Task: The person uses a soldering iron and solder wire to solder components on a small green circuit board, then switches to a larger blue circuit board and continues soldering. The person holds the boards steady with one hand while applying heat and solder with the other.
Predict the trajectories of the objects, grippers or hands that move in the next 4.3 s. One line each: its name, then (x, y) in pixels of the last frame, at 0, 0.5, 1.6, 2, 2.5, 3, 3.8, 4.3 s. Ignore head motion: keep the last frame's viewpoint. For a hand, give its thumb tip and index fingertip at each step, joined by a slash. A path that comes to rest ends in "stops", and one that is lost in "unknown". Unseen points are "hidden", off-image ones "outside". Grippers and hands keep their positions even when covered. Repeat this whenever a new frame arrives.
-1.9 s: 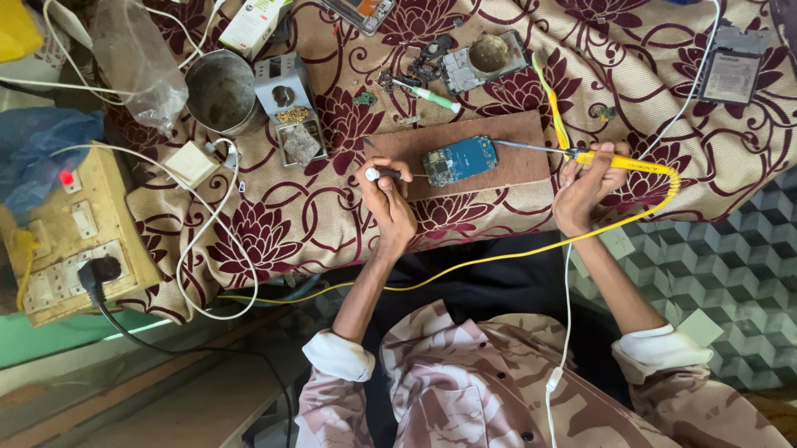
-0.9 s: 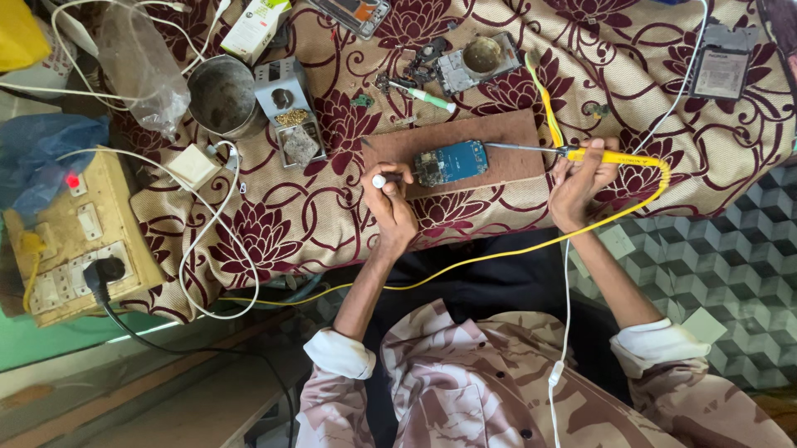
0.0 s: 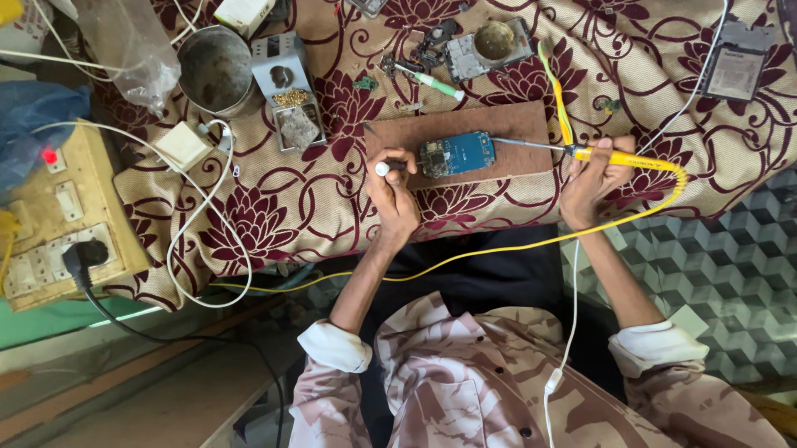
yellow soldering iron: (583, 153) (581, 147) (561, 114) (561, 124) (561, 121) (575, 123) (558, 143) (576, 85)
right hand: (604, 139)/(596, 152) (594, 131)/(598, 146) (563, 88)/(566, 117) (553, 110)/(560, 124) (557, 102)/(557, 122) (582, 100)/(575, 121) (554, 128)/(561, 144) (589, 69)/(588, 85)

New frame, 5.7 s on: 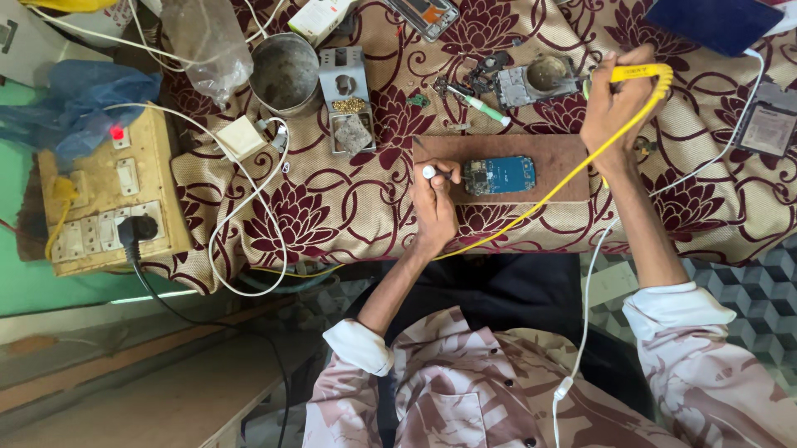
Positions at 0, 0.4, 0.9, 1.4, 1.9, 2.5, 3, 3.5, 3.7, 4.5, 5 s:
yellow soldering iron: (600, 76) (599, 68) (623, 68) (610, 76) (616, 163) (618, 189) (612, 193) (615, 187) (614, 189) (616, 191) (605, 192)
small screwdriver with white cap: (440, 173) (442, 173) (440, 172) (440, 172) (431, 175) (430, 184) (428, 187) (433, 184) (433, 184) (432, 183) (426, 182)
left hand: (436, 172)/(444, 169) (437, 171)/(445, 169) (436, 172)/(444, 170) (436, 170)/(445, 168) (429, 175)/(436, 171) (429, 185)/(434, 179) (425, 189)/(431, 183) (433, 186)/(439, 180) (432, 186)/(437, 181) (432, 186)/(438, 181) (425, 184)/(430, 179)
right hand: (609, 60)/(611, 79) (605, 52)/(605, 69) (637, 51)/(638, 73) (623, 51)/(620, 71) (644, 162)/(625, 152) (650, 178)/(632, 182) (642, 182)/(626, 190) (646, 178)/(628, 184) (644, 180)/(626, 186) (646, 181)/(629, 188) (634, 181)/(619, 187)

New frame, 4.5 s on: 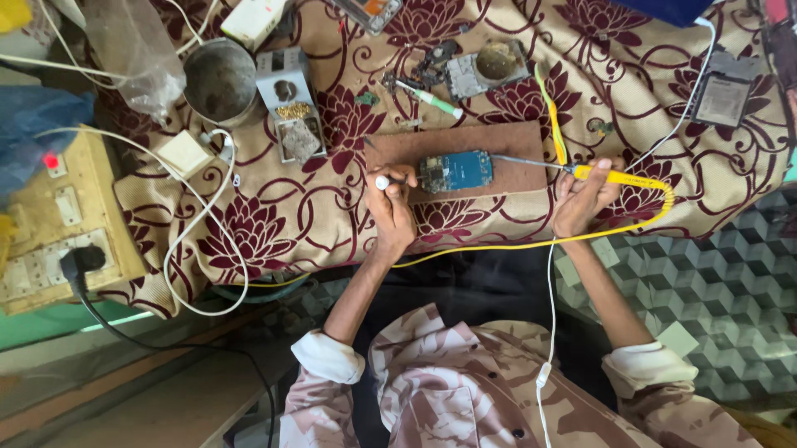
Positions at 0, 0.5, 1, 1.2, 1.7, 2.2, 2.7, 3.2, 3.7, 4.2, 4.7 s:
right hand: (609, 159)/(595, 168) (598, 160)/(584, 168) (597, 161)/(583, 170) (599, 162)/(586, 171) (594, 162)/(587, 170) (593, 158)/(588, 167) (605, 159)/(592, 162) (608, 147)/(594, 153) (606, 151)/(595, 160) (599, 154)/(594, 167) (569, 156)/(572, 165)

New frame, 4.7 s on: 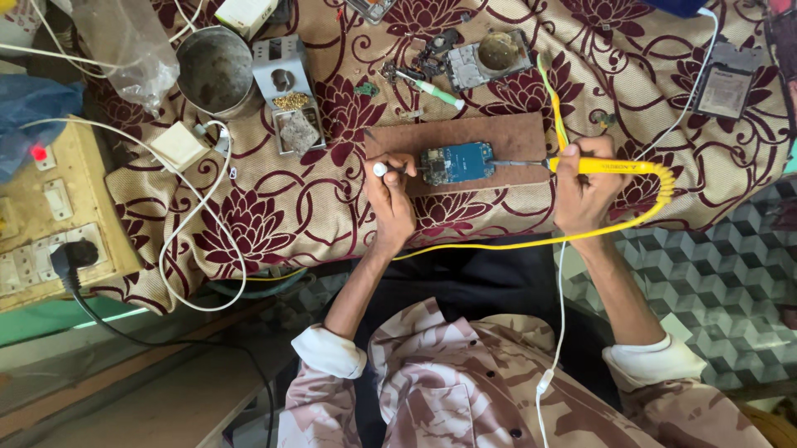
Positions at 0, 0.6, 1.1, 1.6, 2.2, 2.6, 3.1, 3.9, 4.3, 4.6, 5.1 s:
yellow soldering iron: (568, 164) (560, 160) (551, 165) (577, 148) (574, 164) (577, 157) (570, 152) (594, 176) (587, 185) (583, 181) (582, 160)
right hand: (571, 148)/(574, 157) (551, 145)/(564, 157) (542, 150)/(557, 160) (599, 144)/(587, 143) (592, 149)/(584, 161) (597, 145)/(594, 159) (584, 140)/(580, 151) (615, 166)/(612, 173) (603, 174)/(600, 184) (597, 170)/(598, 182) (599, 148)/(596, 156)

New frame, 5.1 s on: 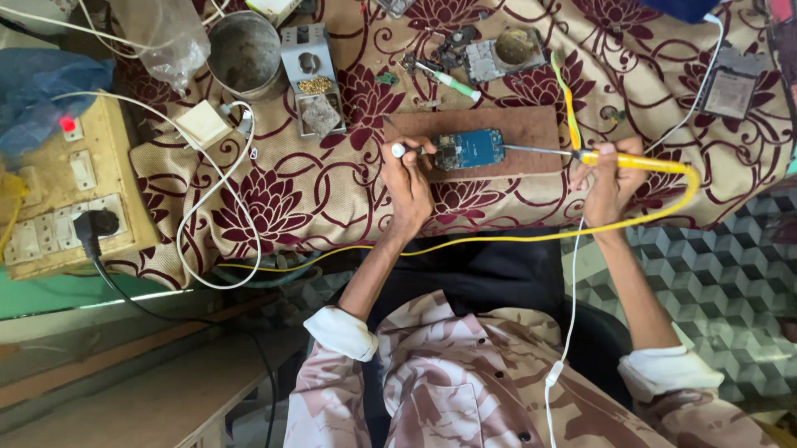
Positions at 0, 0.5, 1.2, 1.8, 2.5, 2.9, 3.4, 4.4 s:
yellow soldering iron: (592, 157) (587, 164) (572, 151) (575, 61) (580, 54) (563, 53) (602, 93) (587, 147)
right hand: (608, 145)/(605, 154) (599, 151)/(601, 160) (571, 137)/(586, 154) (581, 47)/(582, 59) (589, 41)/(590, 58) (572, 35)/(575, 56) (617, 89)/(608, 86) (609, 150)/(599, 138)

